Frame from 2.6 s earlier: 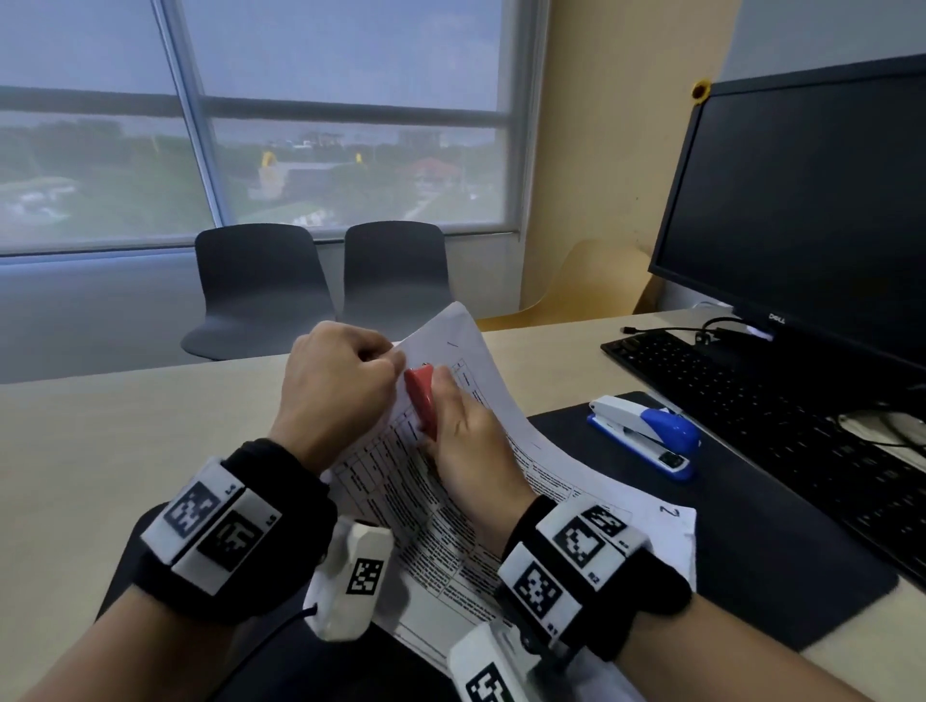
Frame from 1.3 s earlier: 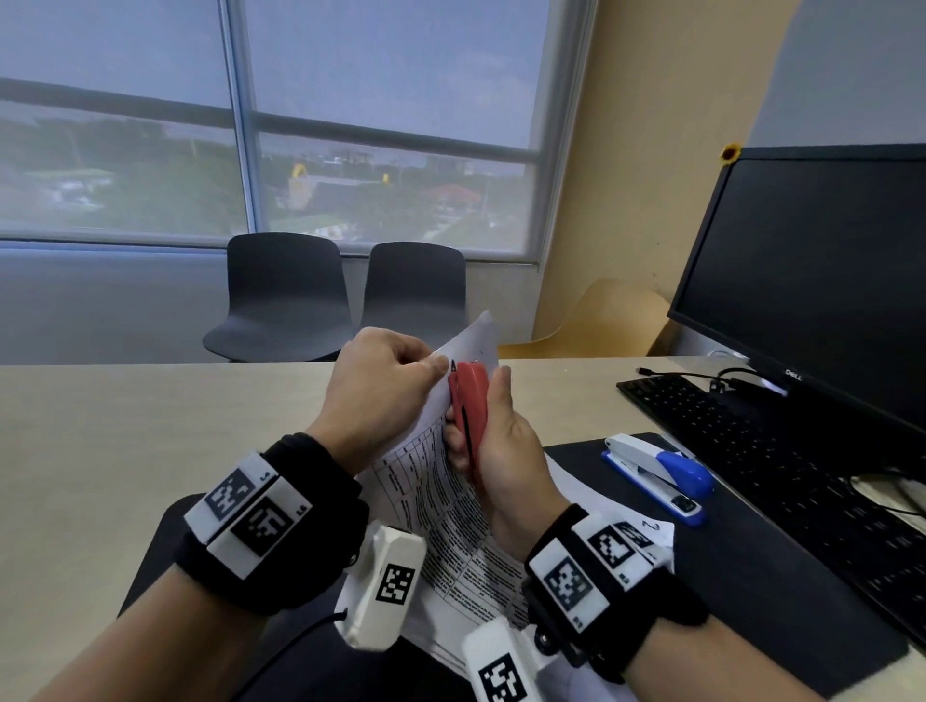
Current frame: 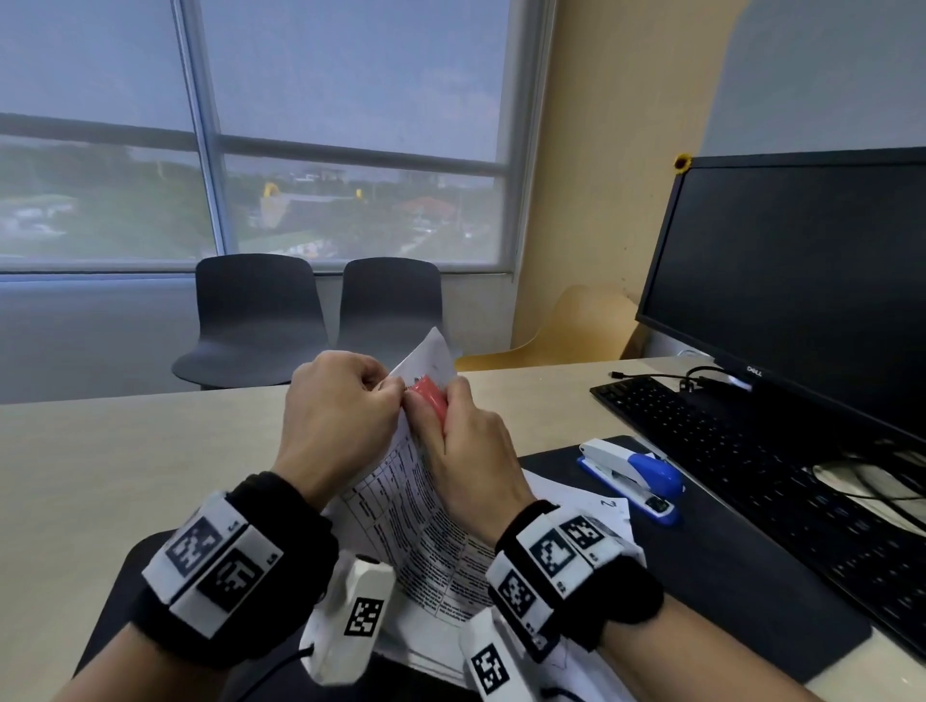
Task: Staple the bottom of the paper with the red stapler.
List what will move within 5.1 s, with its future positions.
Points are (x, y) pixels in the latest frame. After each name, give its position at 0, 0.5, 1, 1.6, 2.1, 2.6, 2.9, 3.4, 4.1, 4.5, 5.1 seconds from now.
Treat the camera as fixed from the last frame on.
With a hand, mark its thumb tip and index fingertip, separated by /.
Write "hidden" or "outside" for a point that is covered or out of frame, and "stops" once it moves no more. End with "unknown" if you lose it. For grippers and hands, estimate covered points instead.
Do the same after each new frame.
stack of printed paper: (434, 543) (462, 544) (463, 541) (448, 531) (438, 527) (433, 540) (446, 545) (447, 536) (446, 547) (455, 556) (460, 549)
red stapler: (431, 402) (486, 406) hidden hidden hidden hidden hidden hidden hidden hidden hidden
left hand: (396, 370)/(394, 403) (388, 388)/(382, 414) (383, 404)/(388, 414) (382, 397)/(377, 418) (399, 390)/(403, 400) (396, 396)/(396, 404) (415, 393)/(409, 413) (384, 383)/(395, 390) (407, 391)/(406, 402) (413, 389)/(410, 397) (390, 409)/(386, 432)
right hand: (406, 393)/(427, 409) (458, 385)/(484, 429) (523, 462)/(543, 460) (406, 408)/(411, 409) (417, 397)/(417, 408) (396, 400)/(415, 415) (431, 396)/(434, 411) (422, 398)/(435, 419) (402, 399)/(419, 406) (423, 442)/(442, 445) (470, 380)/(487, 404)

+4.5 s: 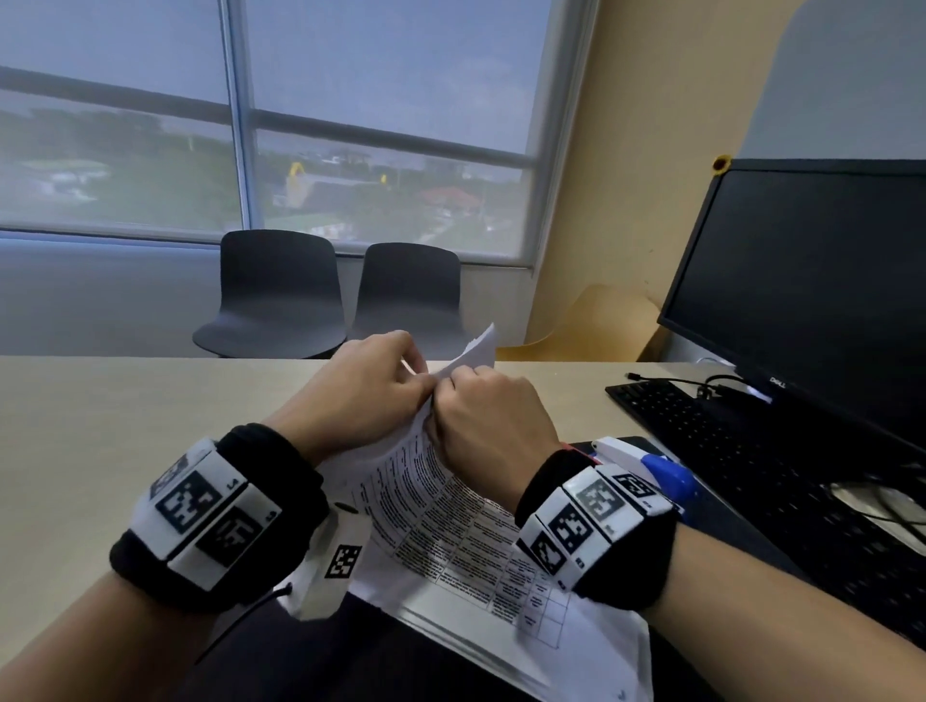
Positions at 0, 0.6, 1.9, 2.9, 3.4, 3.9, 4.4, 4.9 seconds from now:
stack of printed paper: (463, 536) (469, 528) (470, 533) (422, 516) (428, 516) (436, 518) (439, 514) (448, 513)
red stapler: hidden hidden (572, 465) (429, 389) (433, 379) (433, 390) (467, 372) (466, 357)
left hand: (434, 368)/(430, 376) (410, 386)/(404, 409) (416, 390)/(413, 389) (398, 346)/(384, 381) (409, 343)/(385, 379) (411, 352)/(399, 387) (409, 350)/(404, 386) (403, 366)/(401, 390)
right hand: (439, 422)/(458, 426) (490, 364)/(504, 390) (571, 468)/(589, 465) (412, 395)/(415, 386) (412, 391)/(412, 390) (400, 390)/(416, 387) (423, 375)/(443, 368) (441, 353)/(459, 370)

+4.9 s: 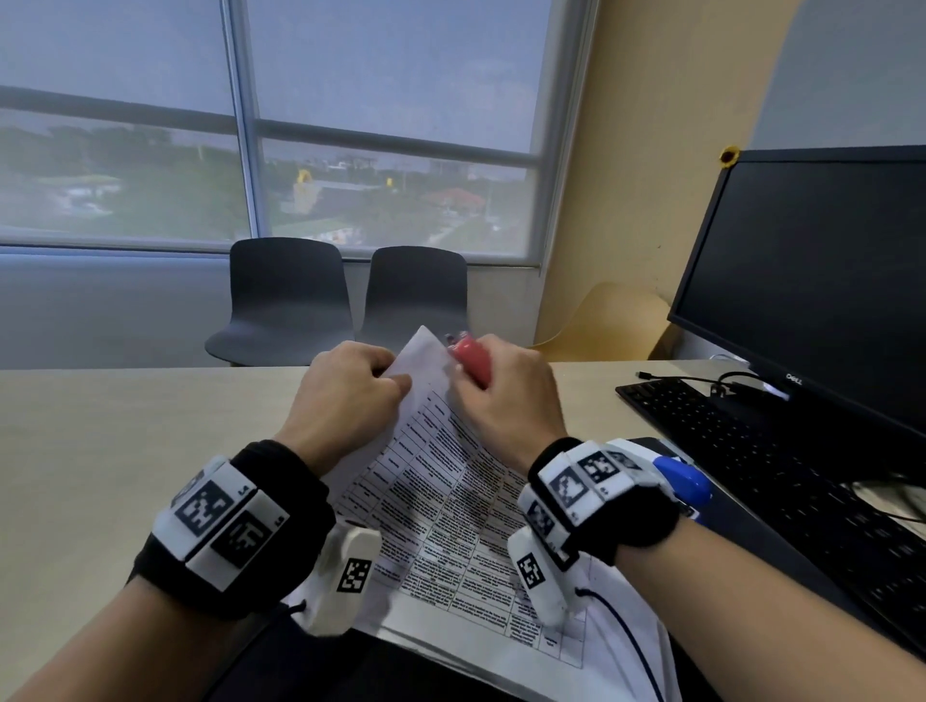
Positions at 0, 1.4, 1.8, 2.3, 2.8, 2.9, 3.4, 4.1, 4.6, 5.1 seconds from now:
stack of printed paper: (456, 521) (434, 472) (482, 555) (481, 588) (480, 593) (484, 597) (483, 593) (481, 592) (471, 593) (469, 585)
red stapler: (472, 362) (529, 326) (546, 367) (533, 431) (525, 444) (528, 444) (543, 433) (497, 473) (496, 473) (484, 465)
left hand: (408, 372)/(407, 397) (282, 266)/(297, 254) (268, 420)/(290, 382) (322, 463)/(342, 432) (371, 507)/(360, 495) (399, 521)/(386, 499) (463, 448)/(461, 459) (467, 442)/(465, 461) (473, 434)/(466, 457) (460, 438)/(448, 454)
right hand: (446, 359)/(464, 375) (492, 349)/(525, 358) (514, 409)/(549, 403) (506, 463)/(523, 457) (493, 454)/(520, 453) (496, 455)/(522, 451) (507, 436)/(529, 425) (498, 417)/(493, 490) (494, 415)/(503, 486) (488, 417)/(471, 466)

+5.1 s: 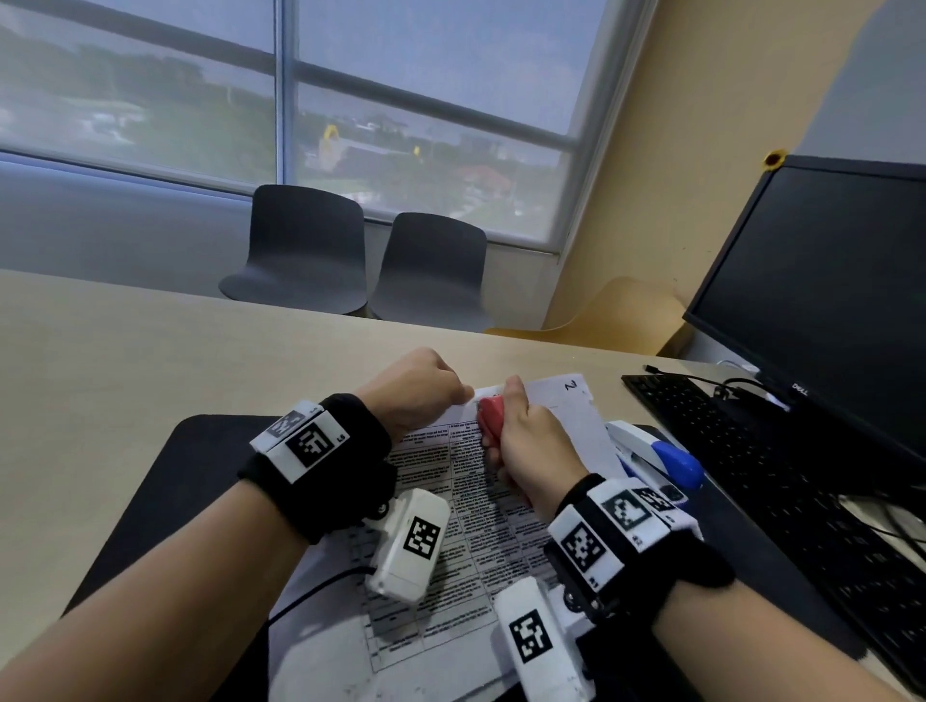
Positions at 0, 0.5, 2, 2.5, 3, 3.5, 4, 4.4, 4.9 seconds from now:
red stapler: (491, 421) (491, 422) (493, 417) (492, 423) (492, 417) (494, 409) (528, 453) (508, 398) (583, 402)
left hand: (470, 393)/(458, 405) (461, 387)/(461, 406) (472, 381)/(457, 404) (474, 383)/(460, 402) (475, 379)/(470, 382) (473, 391)/(463, 402) (472, 410)/(476, 416) (467, 403)/(458, 412) (462, 412)/(454, 410)
right hand: (503, 374)/(476, 424) (511, 369)/(476, 423) (510, 367)/(481, 416) (513, 364)/(483, 425) (514, 358)/(479, 415) (497, 363)/(486, 432) (506, 403)/(503, 423) (477, 369)/(504, 401) (540, 375)/(576, 431)

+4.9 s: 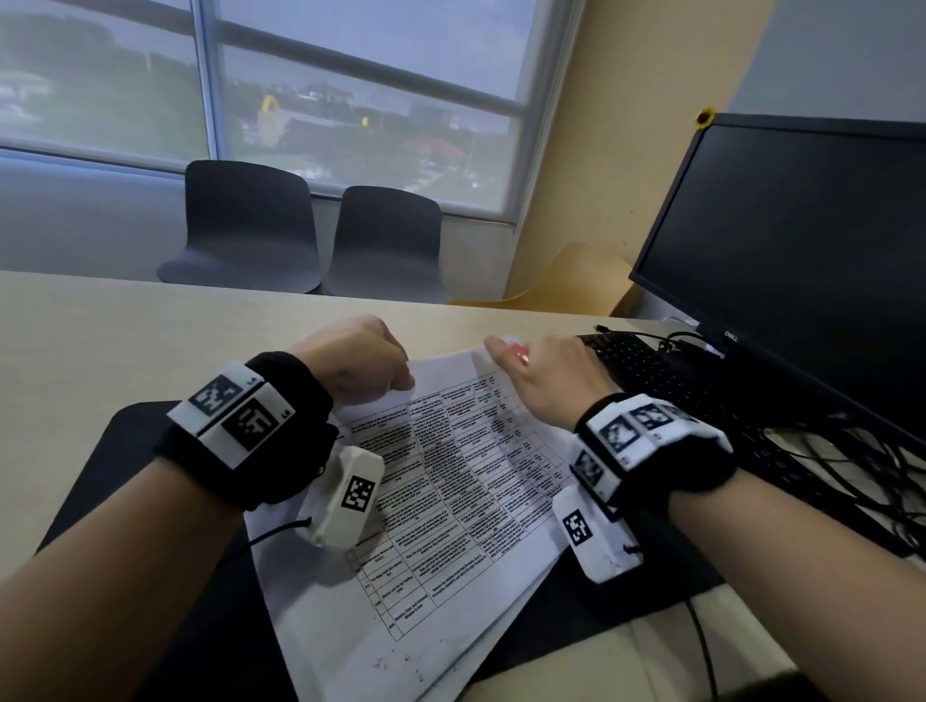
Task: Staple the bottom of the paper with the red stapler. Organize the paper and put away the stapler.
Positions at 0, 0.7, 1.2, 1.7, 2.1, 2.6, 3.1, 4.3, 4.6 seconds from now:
stack of printed paper: (434, 492) (421, 500) (419, 505) (415, 505) (413, 514) (425, 510) (424, 508) (425, 495) (415, 490)
red stapler: (518, 353) (497, 474) (497, 474) (497, 474) (497, 474) (497, 474) (497, 474) (497, 474) (501, 462)
left hand: (413, 378)/(405, 377) (407, 371)/(417, 371) (415, 379)/(421, 357) (395, 370)/(392, 382) (414, 368)/(402, 372) (414, 370)/(413, 374) (411, 374)/(411, 373) (408, 395)/(400, 390) (383, 389)/(393, 389)
right hand: (485, 336)/(524, 388) (432, 383)/(436, 376) (443, 377)/(441, 378) (419, 370)/(429, 375) (425, 373)/(438, 382) (414, 381)/(441, 374) (415, 380)/(436, 384) (527, 368)/(537, 369) (489, 495)/(492, 443)

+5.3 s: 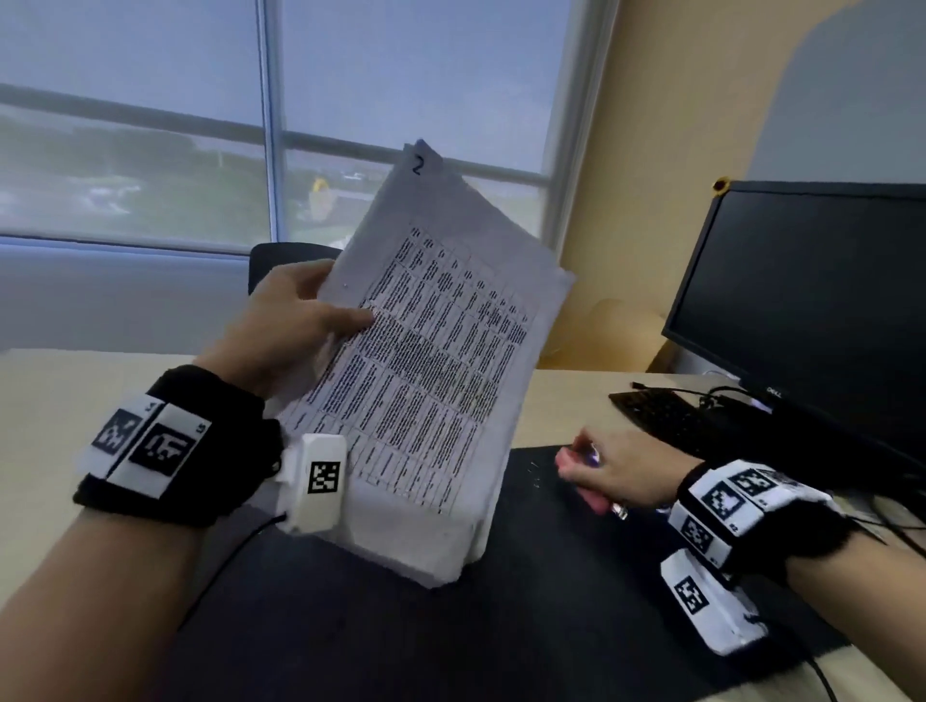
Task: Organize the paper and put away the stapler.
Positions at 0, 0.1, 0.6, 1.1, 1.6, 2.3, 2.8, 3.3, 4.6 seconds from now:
stack of printed paper: (420, 362) (421, 334) (411, 303) (314, 259) (217, 310) (288, 528) stops
red stapler: (586, 482) (566, 497) (556, 502) hidden hidden hidden hidden hidden (578, 519)
left hand: (375, 318)/(377, 286) (368, 303)/(370, 268) (350, 285)/(347, 254) (235, 253)/(227, 232) (155, 335)/(145, 321) (355, 446)/(328, 455) (405, 518)/(400, 516) (419, 463)/(430, 464) (545, 510)/(581, 495)
right hand: (558, 466)/(583, 459) (544, 494)/(566, 469) (500, 334)/(498, 334) (384, 298)/(406, 279) (328, 370)/(339, 338) (473, 500)/(481, 500) (464, 496)/(477, 495) (475, 462)/(469, 467) (636, 420)/(651, 435)

